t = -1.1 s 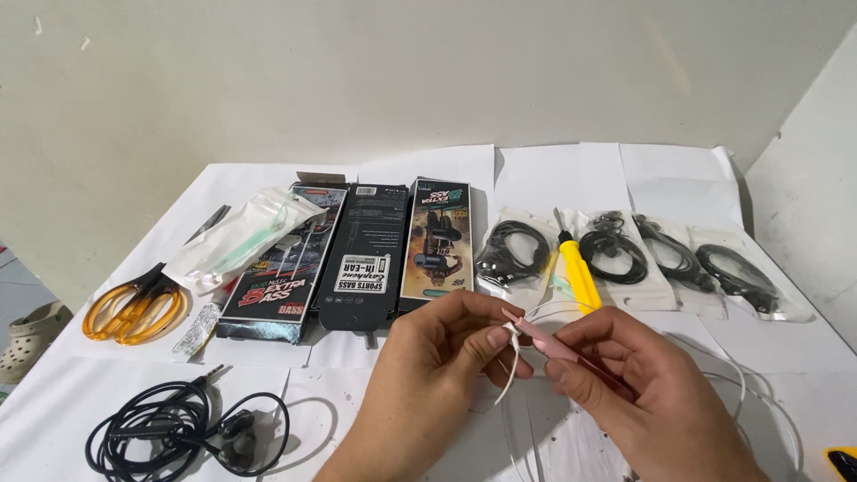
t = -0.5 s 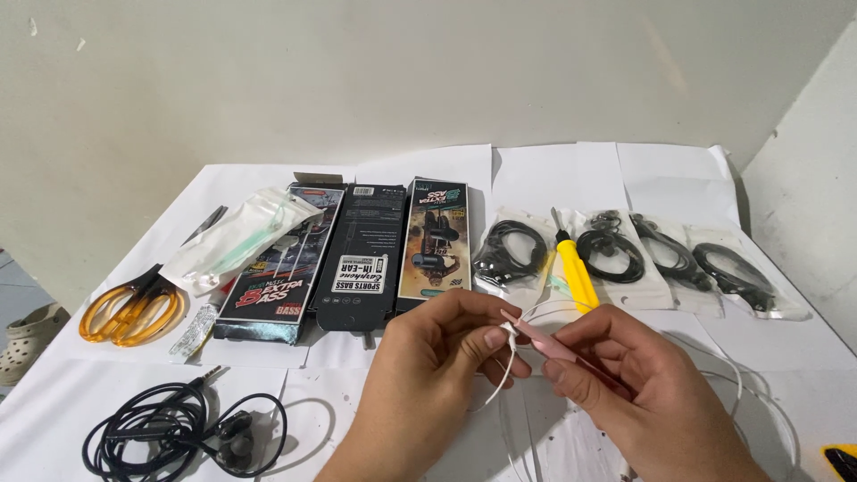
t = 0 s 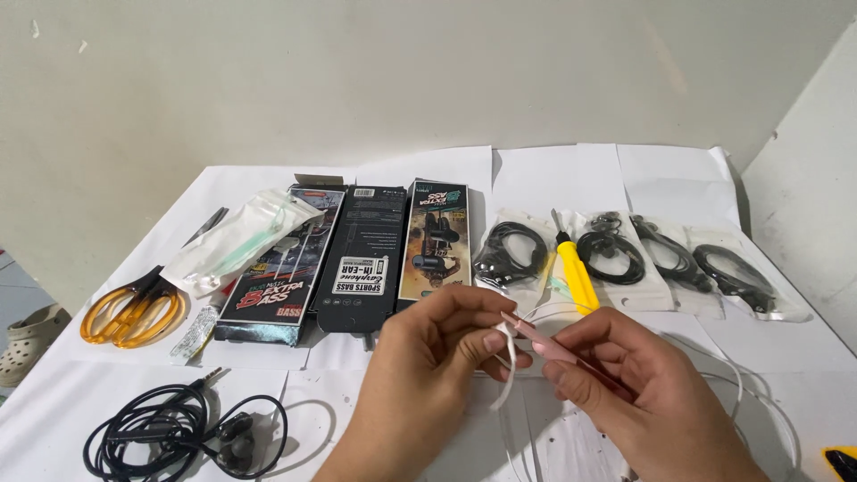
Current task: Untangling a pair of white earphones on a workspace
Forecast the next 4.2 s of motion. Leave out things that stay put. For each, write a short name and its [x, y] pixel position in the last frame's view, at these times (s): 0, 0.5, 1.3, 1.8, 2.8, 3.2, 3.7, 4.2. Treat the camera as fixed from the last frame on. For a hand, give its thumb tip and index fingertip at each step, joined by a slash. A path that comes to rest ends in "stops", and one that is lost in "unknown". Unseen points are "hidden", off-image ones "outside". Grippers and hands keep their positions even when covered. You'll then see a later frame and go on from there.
pink pen-shaped craft knife: [564, 355] [561, 360] [562, 367] [570, 335] [547, 365] [555, 362] stops
left hand: [498, 334]/[509, 312] [511, 351]/[509, 310] [511, 347]/[504, 300] [510, 354]/[489, 288] [501, 352]/[484, 288] [497, 352]/[489, 295] [498, 342]/[490, 297] [496, 342]/[489, 298]
right hand: [563, 380]/[555, 358] [557, 386]/[549, 363] [552, 379]/[552, 377] [570, 346]/[561, 339] [546, 371]/[540, 377] [552, 372]/[547, 368] [557, 384]/[551, 359] [554, 384]/[551, 365]

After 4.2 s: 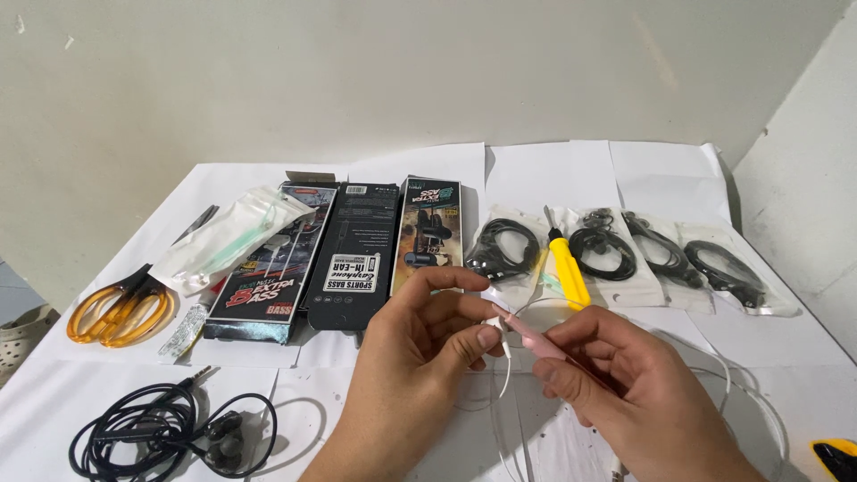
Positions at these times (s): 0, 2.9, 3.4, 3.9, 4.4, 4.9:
white wired earphones: [499, 329] [522, 325] [526, 331] [529, 332] stops
pink pen-shaped craft knife: [552, 352] hidden hidden hidden [774, 382] [592, 348]
left hand: [493, 335]/[486, 291] [518, 333]/[515, 319] [520, 336]/[520, 323] [522, 338]/[522, 325] [524, 338]/[525, 325] [523, 329]/[523, 320]

